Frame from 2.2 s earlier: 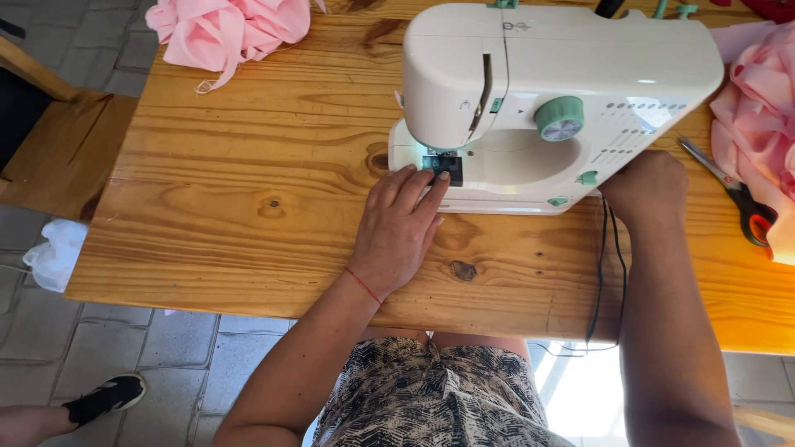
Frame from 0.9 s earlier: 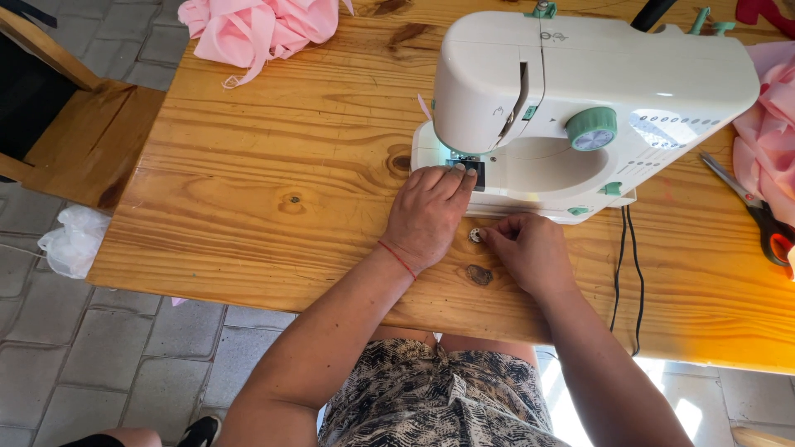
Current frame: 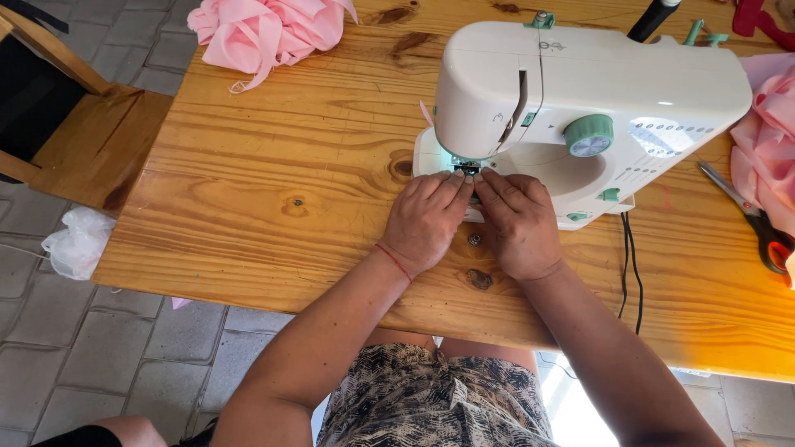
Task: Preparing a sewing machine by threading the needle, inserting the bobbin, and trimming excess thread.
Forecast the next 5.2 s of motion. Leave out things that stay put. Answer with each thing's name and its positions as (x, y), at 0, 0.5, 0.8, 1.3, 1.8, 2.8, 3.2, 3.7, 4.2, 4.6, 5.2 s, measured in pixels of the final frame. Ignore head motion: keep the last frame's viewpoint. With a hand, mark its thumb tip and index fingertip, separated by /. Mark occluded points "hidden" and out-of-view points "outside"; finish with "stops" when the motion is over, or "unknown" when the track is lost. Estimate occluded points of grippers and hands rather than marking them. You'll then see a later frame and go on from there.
dark plastic bobbin cover: (472, 192) (423, 181) (401, 197) (386, 203) stops
metal bobbin with black thread: hidden (464, 173) (464, 173) (464, 173) (470, 183) (483, 202) (482, 206) (505, 176) (494, 192) (494, 192) (446, 175)
left hand: (469, 200)/(474, 179) (413, 194)/(419, 178) (389, 207)/(391, 195) (464, 184)/(454, 172) (463, 188)/(459, 194) (440, 173)/(450, 169) (468, 192)/(483, 187) (474, 179)/(482, 185) (472, 184)/(476, 197) (484, 200)/(492, 169) (447, 179)/(451, 168)
right hand: (475, 198)/(475, 181) (503, 187)/(486, 179) (497, 180)/(477, 173) (502, 175)/(481, 167) (510, 172)/(504, 176) (487, 205)/(482, 196) (480, 205)/(477, 197) (510, 177)/(508, 171) (498, 194)/(494, 185) (495, 193)/(498, 182) (749, 109)/(749, 60)

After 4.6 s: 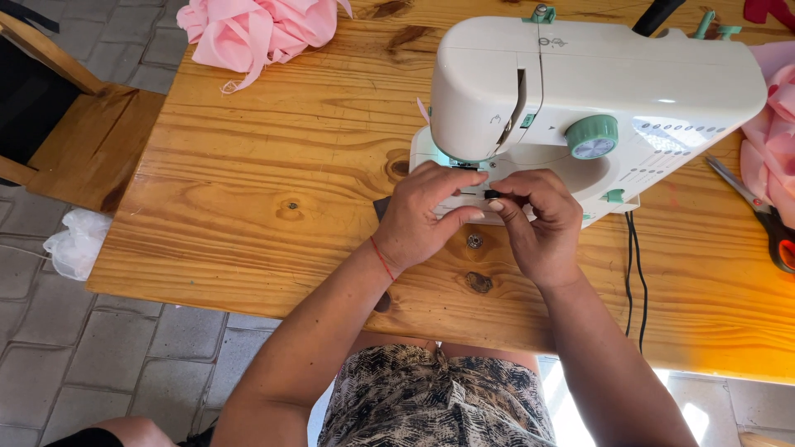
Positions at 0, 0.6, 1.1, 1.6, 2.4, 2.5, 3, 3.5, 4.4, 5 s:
metal bobbin with black thread: (492, 195) (442, 178) (443, 184) (438, 175) (445, 175) (445, 175) (447, 174) (434, 165) (434, 168) (440, 173)
left hand: (482, 204)/(489, 172) (442, 183)/(447, 171) (445, 186)/(456, 179) (438, 178)/(446, 171) (444, 177)/(451, 170) (446, 178)/(452, 171) (448, 178)/(454, 171) (437, 173)/(437, 158) (435, 173)/(439, 164) (440, 175)/(444, 167)
right hand: (493, 196)/(496, 184) (763, 108)/(763, 55) (767, 111)/(764, 63) (781, 150)/outside (467, 172)/(475, 180) (468, 173)/(474, 183) (469, 177)/(470, 181) (485, 149)/(486, 164) (507, 159)/(506, 165) (508, 166)/(513, 169)

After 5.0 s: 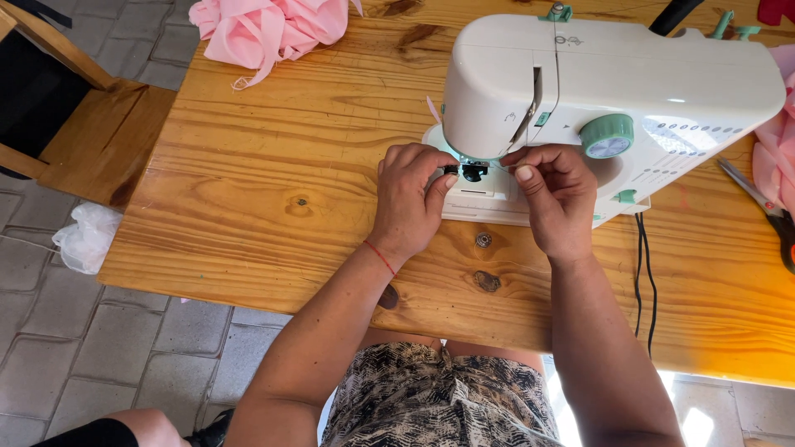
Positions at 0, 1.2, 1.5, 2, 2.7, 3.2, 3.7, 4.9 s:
left hand: (452, 173)/(455, 164) (486, 178)/(492, 171) (488, 179)/(481, 181) (490, 176)/(477, 182) (497, 176)/(481, 171) (482, 287)/(502, 255) (452, 230)/(475, 226) (527, 257)/(536, 250)
right hand: (520, 164)/(525, 167) (517, 171)/(523, 171) (517, 166)/(521, 167) (513, 163)/(498, 168) (514, 164)/(508, 163) (555, 198)/(560, 195) (476, 279)/(447, 218) (675, 223)/(670, 210)

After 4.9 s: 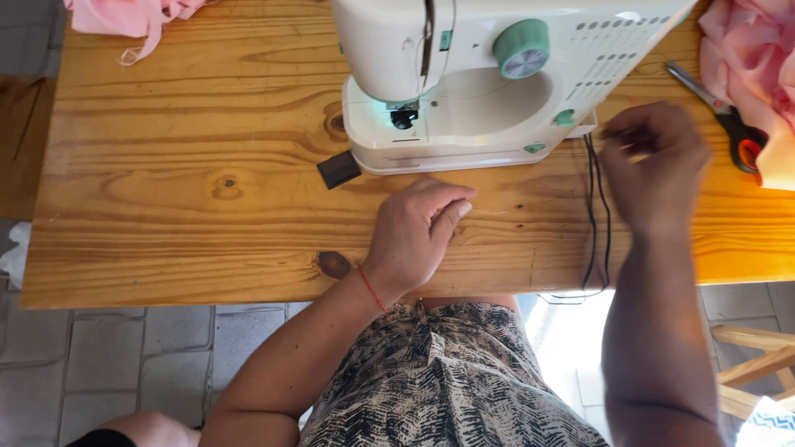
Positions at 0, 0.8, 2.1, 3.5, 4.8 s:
metal bobbin with white thread: hidden hidden (405, 176) (413, 183) (407, 129)
left hand: (466, 203)/(474, 194) (431, 198)/(429, 196) (410, 183)/(407, 162) (404, 186)/(390, 156) (404, 129)/(398, 122)
right hand: (618, 140)/(611, 127) (590, 115)/(583, 117) (432, 188)/(433, 190) (422, 165)/(424, 168) (431, 124)/(431, 130)

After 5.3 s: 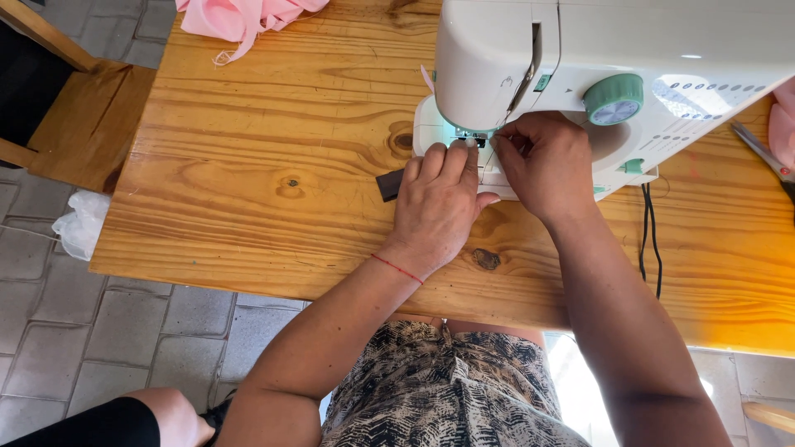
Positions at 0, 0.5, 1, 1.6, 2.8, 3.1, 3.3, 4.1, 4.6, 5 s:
left hand: (495, 192)/(473, 149) (491, 193)/(471, 151) (488, 192)/(472, 152) (484, 189)/(468, 148) (461, 105)/(483, 121) (459, 132)/(475, 126) (437, 129)/(470, 133) (447, 129)/(473, 133) (637, 264)/(713, 139) (602, 114)/(623, 154)
right hand: (506, 139)/(503, 138) (520, 109)/(517, 113) (511, 92)/(509, 90) (520, 98)/(518, 88) outside outside outside outside outside/(780, 253) (773, 160)/(737, 158)

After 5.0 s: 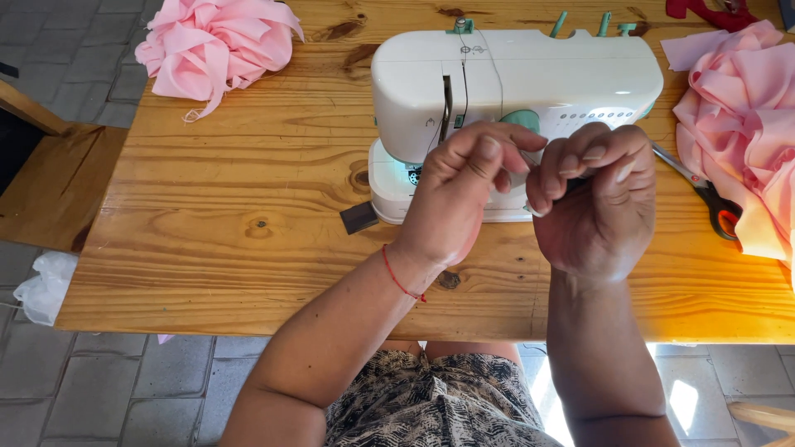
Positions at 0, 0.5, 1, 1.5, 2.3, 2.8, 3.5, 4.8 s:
slim white thread spool: hidden hidden hidden hidden (634, 156) (657, 155) (593, 176) (639, 186)
left hand: (496, 140)/(520, 171) (476, 87)/(482, 132) (514, 113)/(540, 115) (523, 128)/(536, 150) (507, 133)/(526, 145) (509, 133)/(526, 146) (509, 136)/(524, 150) (536, 80)/(541, 107)
right hand: (616, 166)/(597, 167) (520, 118)/(507, 140) (698, 140)/(691, 90) (610, 147)/(629, 168) (634, 169)/(653, 145) (655, 172)/(691, 153) (600, 161)/(590, 155) (716, 125)/(700, 131)

